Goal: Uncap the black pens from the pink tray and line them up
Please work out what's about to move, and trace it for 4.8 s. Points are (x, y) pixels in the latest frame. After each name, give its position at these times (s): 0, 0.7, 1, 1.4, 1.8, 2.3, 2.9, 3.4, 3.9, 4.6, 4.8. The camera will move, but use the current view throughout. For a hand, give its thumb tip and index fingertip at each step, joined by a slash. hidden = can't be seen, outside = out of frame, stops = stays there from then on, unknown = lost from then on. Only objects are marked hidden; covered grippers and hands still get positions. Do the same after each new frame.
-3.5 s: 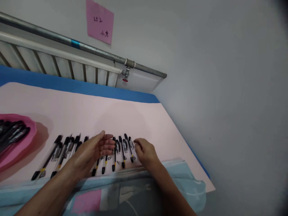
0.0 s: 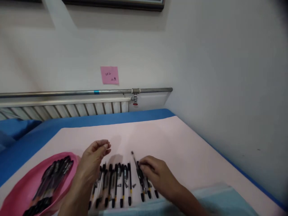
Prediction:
black pen with clear barrel: (136, 165) (136, 155) (136, 156) (134, 154) (119, 145) (118, 145) (125, 147) (126, 149) (131, 154) (136, 161) (137, 162)
left hand: (107, 144)/(104, 142) (117, 151)/(116, 150) (124, 155)/(124, 153) (130, 156)/(131, 154) (117, 150)/(118, 150) (116, 150)/(118, 150) (124, 153)/(124, 154) (127, 154)/(128, 154) (131, 158)/(132, 159) (127, 157)/(128, 152) (127, 155)/(130, 150)
right hand: (146, 164)/(141, 167) (151, 158)/(146, 156) (147, 155)/(144, 154) (142, 154)/(139, 151) (147, 170)/(147, 170) (141, 171)/(137, 167) (151, 159)/(150, 162) (157, 161)/(152, 160) (156, 157)/(150, 153) (145, 165)/(143, 168) (144, 165)/(143, 172)

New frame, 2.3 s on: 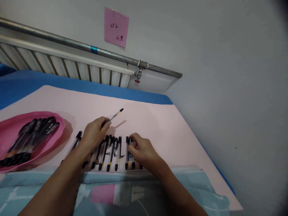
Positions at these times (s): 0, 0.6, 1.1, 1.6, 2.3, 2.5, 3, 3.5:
black pen with clear barrel: (112, 117) (120, 121) (121, 122) (125, 128) (129, 136) (130, 137) (133, 137) (132, 143)
left hand: (110, 122)/(111, 122) (117, 126)/(118, 127) (122, 127)/(121, 128) (125, 132)/(125, 133) (121, 131)/(123, 126) (122, 129)/(125, 125) (119, 126)/(121, 122) (124, 127)/(126, 128)
right hand: (132, 145)/(128, 141) (144, 137)/(142, 139) (148, 139)/(143, 137) (149, 136)/(144, 131) (138, 141)/(135, 143) (137, 141)/(135, 146) (137, 138)/(136, 144) (134, 142)/(132, 148)

